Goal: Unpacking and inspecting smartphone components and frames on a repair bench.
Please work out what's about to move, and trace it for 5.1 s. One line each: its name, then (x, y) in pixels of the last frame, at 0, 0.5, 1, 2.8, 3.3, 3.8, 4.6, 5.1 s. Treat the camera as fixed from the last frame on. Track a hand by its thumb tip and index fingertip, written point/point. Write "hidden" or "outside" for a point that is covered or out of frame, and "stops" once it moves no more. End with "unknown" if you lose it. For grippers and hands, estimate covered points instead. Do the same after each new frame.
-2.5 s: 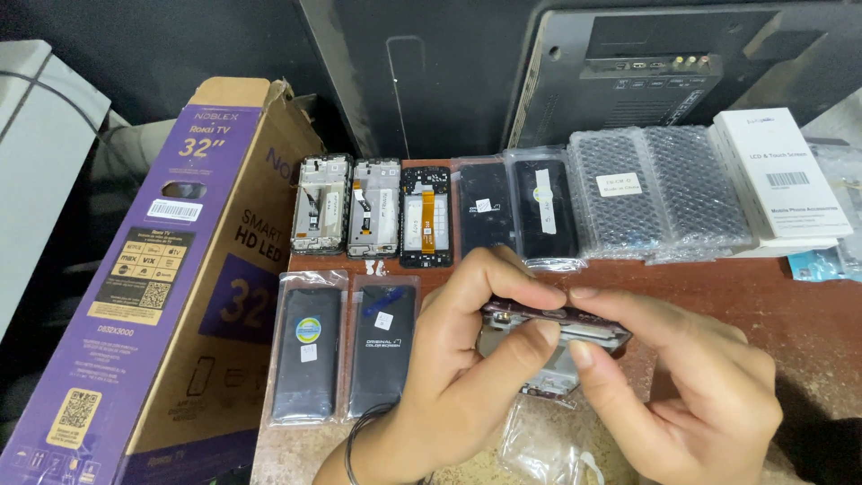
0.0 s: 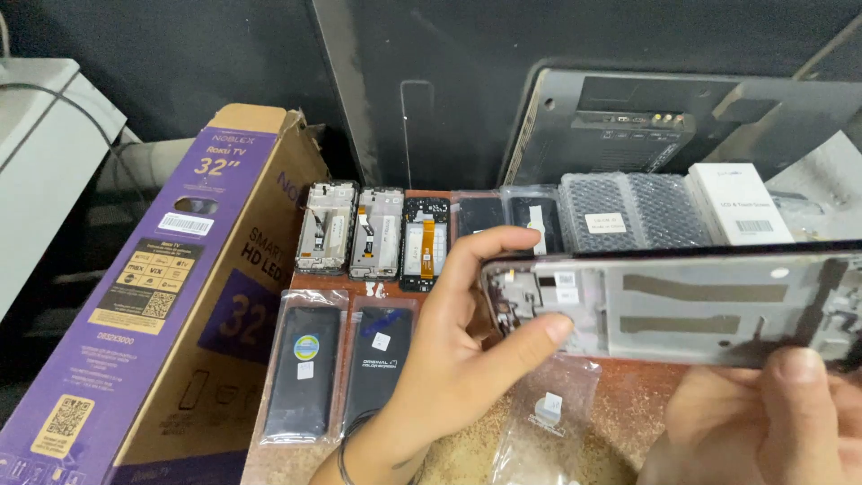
smartphone frame with maroon rim and silver interior: (687, 307) (573, 334) (563, 321) (511, 343) (579, 335) (620, 310) (639, 309) (639, 310)
left hand: (565, 325)/(536, 243) (533, 334)/(539, 283) (524, 330)/(545, 291) (512, 321)/(511, 251) (536, 329)/(528, 249) (575, 355)/(574, 296) (586, 366)/(578, 328) (579, 360)/(571, 335)
right hand: (856, 331)/(816, 303) (578, 351)/(596, 289) (564, 343)/(586, 311) (664, 454)/(649, 371) (608, 340)/(628, 282) (604, 329)/(665, 278) (602, 340)/(650, 297) (590, 339)/(643, 285)

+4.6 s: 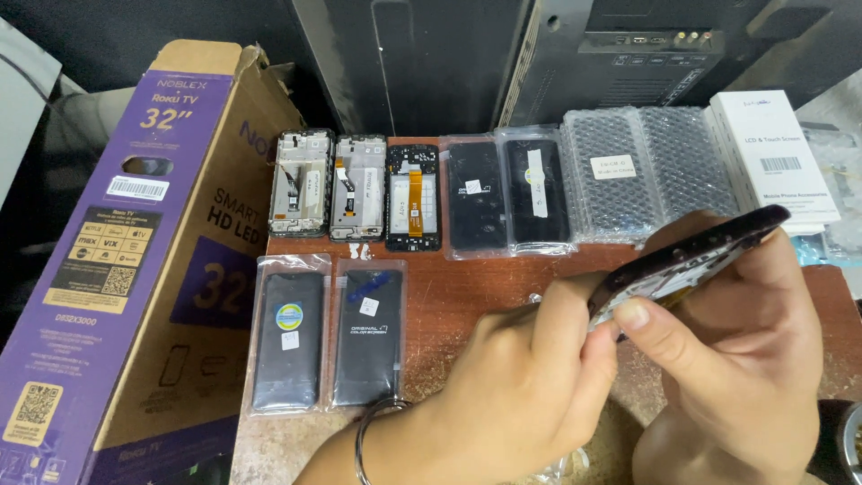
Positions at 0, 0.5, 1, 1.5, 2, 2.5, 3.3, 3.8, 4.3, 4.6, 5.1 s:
smartphone frame with maroon rim and silver interior: (673, 273) (674, 275) (585, 258) (605, 357) (574, 467) (568, 343) (602, 332) (607, 325) (604, 323) (598, 320) (608, 314)
left hand: (606, 341)/(597, 296) (598, 334)/(588, 304) (531, 296)/(523, 264) (548, 372)/(528, 349) (510, 458)/(464, 430) (492, 394)/(496, 350) (518, 414)/(528, 348) (521, 395)/(531, 344) (523, 398)/(537, 336) (518, 392)/(523, 345) (514, 400)/(528, 342)
right hand: (627, 311)/(686, 257) (612, 310)/(680, 244) (710, 478)/(700, 444) unknown

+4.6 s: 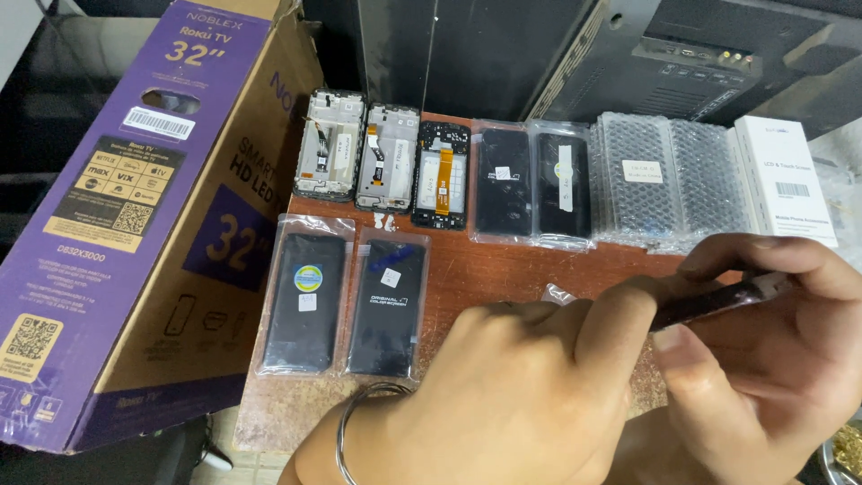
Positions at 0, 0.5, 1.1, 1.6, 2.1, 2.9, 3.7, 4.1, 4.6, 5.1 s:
smartphone frame with maroon rim and silver interior: (700, 303) (703, 300) (697, 297) (682, 305) (629, 295) outside (659, 429) (537, 481) outside outside
left hand: (612, 367)/(625, 320) (603, 375)/(626, 319) (606, 370)/(636, 301) (593, 364)/(627, 290) (555, 326)/(547, 299) (576, 469)/(669, 389) outside/(758, 353) (555, 476)/(519, 372) outside/(545, 443) outside/(496, 411)
right hand: (662, 332)/(764, 256) (678, 332)/(756, 259) (665, 331)/(738, 257) (674, 347)/(764, 241) outside/(757, 451) outside/(777, 449) outside/(708, 471) outside/(528, 481) outside/(523, 483) outside

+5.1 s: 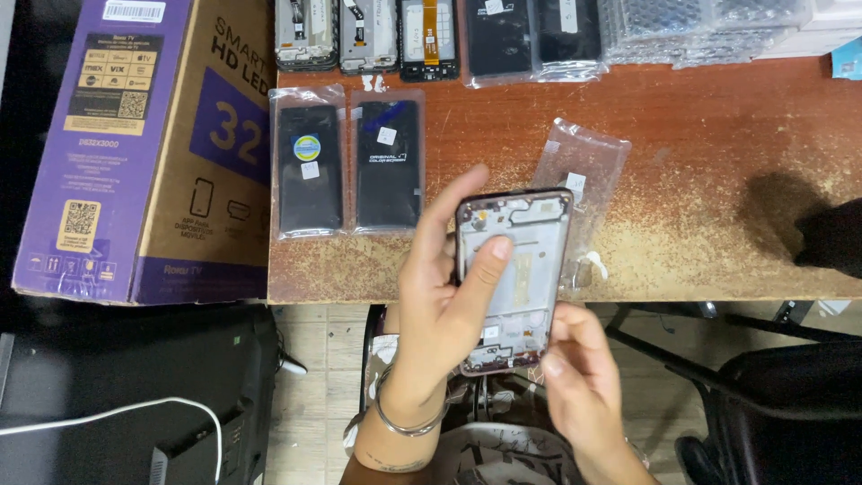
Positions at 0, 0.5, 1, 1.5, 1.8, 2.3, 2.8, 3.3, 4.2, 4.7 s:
smartphone frame with maroon rim and silver interior: (512, 283) (488, 262) (494, 284) (501, 287) (497, 287) (511, 287) (501, 286) (510, 285) (510, 293) (514, 292)
left hand: (501, 243)/(479, 177) (472, 219)/(444, 158) (472, 260)/(428, 202) (478, 274)/(435, 218) (473, 271)/(432, 217) (490, 278)/(450, 227) (475, 268)/(441, 219) (484, 274)/(456, 225) (498, 254)/(491, 194) (501, 257)/(498, 200)
right hand: (549, 357)/(548, 315) (596, 439)/(618, 387) (522, 345)/(536, 287) (527, 335)/(534, 300) (528, 342)/(529, 301) (535, 334)/(535, 297) (526, 331)/(532, 302) (525, 326)/(524, 297) (520, 350)/(519, 301) (519, 345)/(516, 302)

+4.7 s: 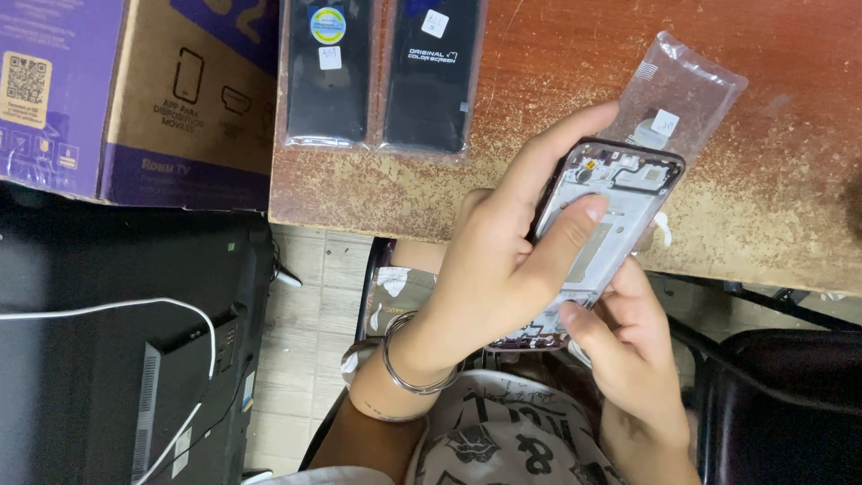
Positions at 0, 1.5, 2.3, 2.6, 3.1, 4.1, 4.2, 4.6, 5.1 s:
smartphone frame with maroon rim and silver interior: (582, 247) (585, 248) (569, 212) (557, 241) (557, 252) (574, 245) (571, 250) (568, 253) (571, 258)
left hand: (595, 201)/(605, 117) (593, 205)/(603, 123) (561, 156)/(529, 65) (561, 204)/(513, 109) (550, 231)/(501, 144) (562, 228)/(522, 143) (560, 229)/(522, 144) (553, 242)/(502, 160) (552, 255)/(505, 178)
right hand: (563, 306)/(566, 254) (559, 304)/(572, 247) (583, 385)/(597, 405) (596, 324)/(604, 271) (594, 308)/(598, 280) (594, 300)/(591, 271) (595, 310)/(588, 273) (598, 306)/(589, 272) (597, 300)/(593, 270)

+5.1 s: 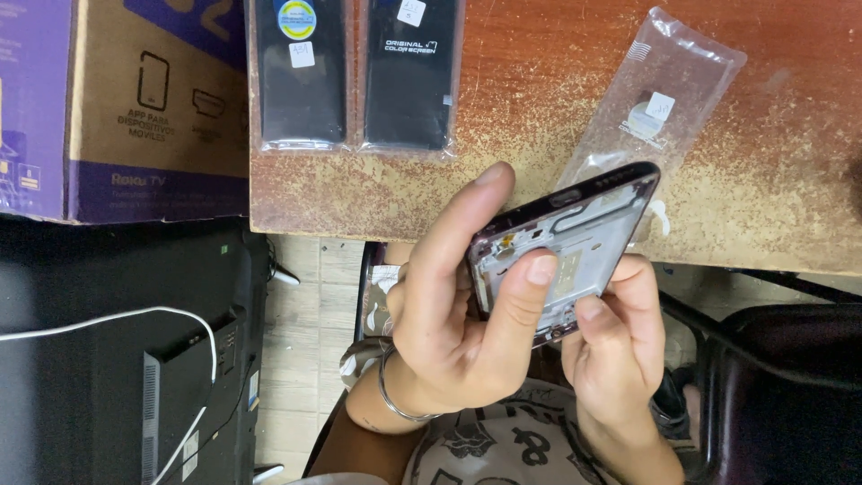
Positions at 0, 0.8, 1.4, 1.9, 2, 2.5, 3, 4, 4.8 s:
smartphone frame with maroon rim and silver interior: (559, 263) (572, 258) (508, 244) (576, 243) (585, 253) (577, 251) (582, 250) (584, 253) (512, 227)
left hand: (535, 268)/(481, 187) (555, 262)/(516, 176) (490, 229)/(435, 133) (562, 212)/(525, 112) (571, 221)/(542, 121) (576, 229)/(558, 135) (572, 230)/(564, 140) (571, 232)/(561, 139) (495, 187)/(452, 92)
right hand: (589, 301)/(584, 269) (588, 301)/(590, 262) (614, 330)/(624, 293) (612, 356)/(623, 287) (618, 345)/(625, 267) (578, 300)/(589, 264) (570, 306)/(579, 266) (580, 314)/(573, 273) (587, 368)/(605, 315)

